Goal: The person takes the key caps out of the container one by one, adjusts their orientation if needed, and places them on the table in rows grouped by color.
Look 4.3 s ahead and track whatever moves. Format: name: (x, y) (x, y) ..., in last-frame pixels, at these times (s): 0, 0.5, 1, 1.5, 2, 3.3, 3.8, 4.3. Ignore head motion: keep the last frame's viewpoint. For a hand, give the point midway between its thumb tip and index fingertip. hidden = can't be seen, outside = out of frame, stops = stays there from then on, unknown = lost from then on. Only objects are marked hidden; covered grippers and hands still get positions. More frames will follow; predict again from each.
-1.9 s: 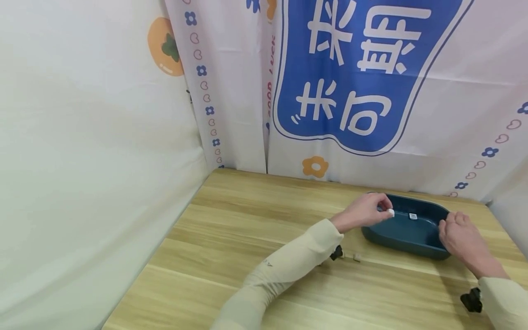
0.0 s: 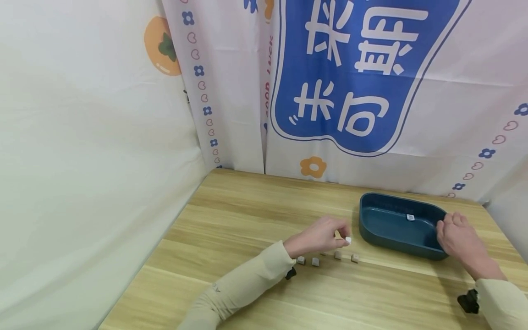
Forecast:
white key cap: (348, 240) (337, 251) (333, 258) (331, 264) stops
left hand: (341, 241) (330, 251) (325, 259) (323, 264) (323, 264) (341, 252) (360, 250) (375, 241)

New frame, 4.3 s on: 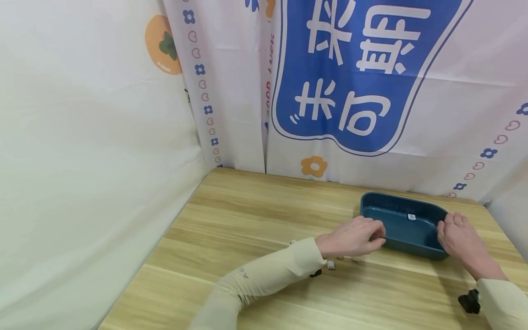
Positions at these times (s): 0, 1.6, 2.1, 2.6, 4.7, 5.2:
left hand: (376, 241) (401, 227) (402, 221) (405, 217) unknown

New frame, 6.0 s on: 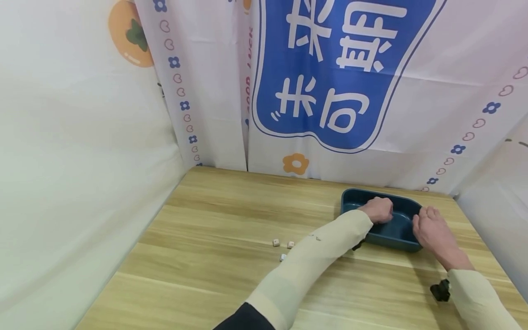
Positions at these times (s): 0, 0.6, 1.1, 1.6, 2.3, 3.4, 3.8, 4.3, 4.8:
white key cap: hidden hidden (385, 213) (385, 213) (379, 217) (360, 220) (351, 224) (344, 233) (340, 241)
left hand: (381, 217) (380, 216) (380, 214) (379, 215) (375, 218) (355, 223) (346, 226) (339, 234) (334, 242)

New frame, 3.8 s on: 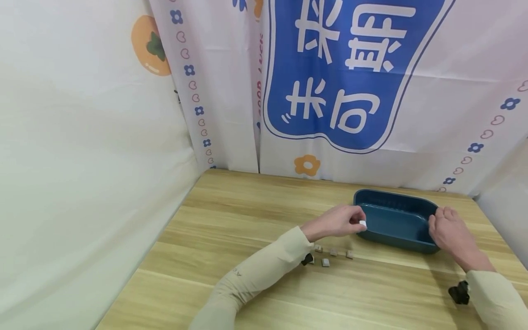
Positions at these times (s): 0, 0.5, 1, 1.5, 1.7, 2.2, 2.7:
white key cap: (363, 224) (356, 233) (351, 241) (346, 252) (345, 255) (345, 260) hidden
left hand: (357, 226) (351, 234) (346, 242) (339, 253) (338, 256) (337, 261) unknown

